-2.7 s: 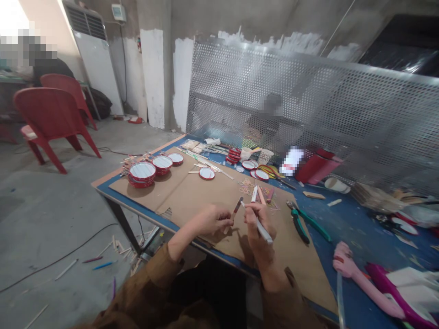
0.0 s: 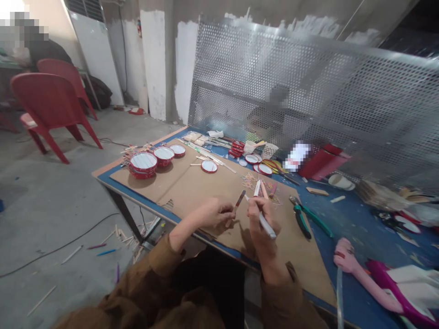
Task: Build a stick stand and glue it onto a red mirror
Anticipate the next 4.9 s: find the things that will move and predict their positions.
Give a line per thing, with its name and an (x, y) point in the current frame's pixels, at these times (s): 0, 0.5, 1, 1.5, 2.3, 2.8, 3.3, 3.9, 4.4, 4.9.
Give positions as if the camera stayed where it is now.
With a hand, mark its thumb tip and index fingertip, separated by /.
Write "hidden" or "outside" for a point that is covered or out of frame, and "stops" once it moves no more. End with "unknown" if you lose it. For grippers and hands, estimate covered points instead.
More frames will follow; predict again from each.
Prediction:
wooden stick with dark red painted end: (237, 203) (238, 203) (239, 203) (239, 202) (239, 202) (238, 201) (237, 197) (244, 195) (240, 196) (238, 200)
white marker pen: (264, 221) (264, 221) (265, 221) (261, 221) (265, 221) (270, 216) (254, 204) (260, 204) (255, 204) (260, 229)
right hand: (252, 203)/(248, 204) (251, 202)/(248, 204) (252, 202)/(249, 204) (249, 202)/(247, 204) (251, 203)/(248, 204) (260, 197)/(258, 193) (238, 199)/(236, 196) (244, 194)/(243, 199) (240, 195)/(239, 199) (254, 218)/(256, 213)

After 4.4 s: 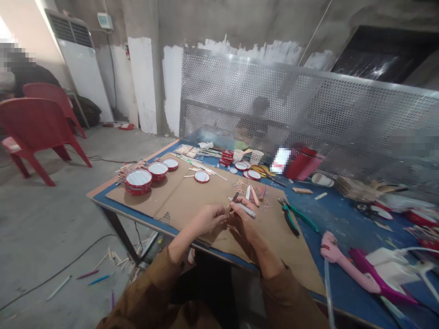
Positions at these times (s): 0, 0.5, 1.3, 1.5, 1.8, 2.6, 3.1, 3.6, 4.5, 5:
white marker pen: (246, 209) (252, 232) (247, 235) stops
right hand: (231, 202)/(231, 206) (245, 222)/(247, 217) (243, 230)/(235, 223) (240, 230)/(234, 222) (241, 230)/(235, 222) (240, 229)/(235, 220) stops

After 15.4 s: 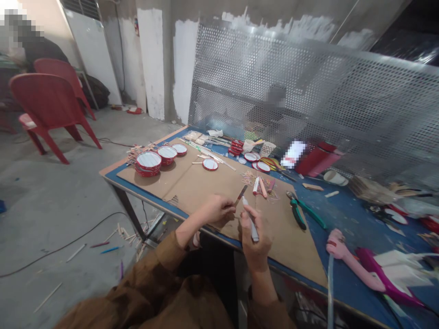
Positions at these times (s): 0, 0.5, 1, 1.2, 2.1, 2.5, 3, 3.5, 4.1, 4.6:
wooden stick with dark red painted end: (240, 196) (239, 195) (239, 194) (239, 193) (237, 193) (240, 189) (235, 185) stops
white marker pen: (251, 221) (254, 221) (279, 212) (277, 209) (278, 208) (278, 208) (278, 208) (278, 208) (278, 208) hidden
pink hot glue gun: (347, 258) (347, 258) (347, 258) (347, 258) (347, 258) (347, 258) (347, 258) (339, 247) (371, 259) (278, 217)
left hand: (233, 209)/(229, 214) (234, 207)/(229, 212) (233, 206)/(233, 207) (230, 205)/(230, 207) (226, 204)/(227, 208) (227, 203)/(225, 209) (228, 201)/(225, 208) (227, 201)/(225, 207) (228, 202)/(226, 209) (228, 204)/(228, 211)
right hand: (245, 217)/(242, 208) (246, 218)/(245, 207) (272, 208)/(275, 202) (272, 207)/(278, 201) (232, 196)/(234, 202) (236, 190)/(238, 197) (268, 201)/(264, 204) (346, 256)/(341, 252) (358, 248)/(362, 249) (279, 222)/(266, 217)

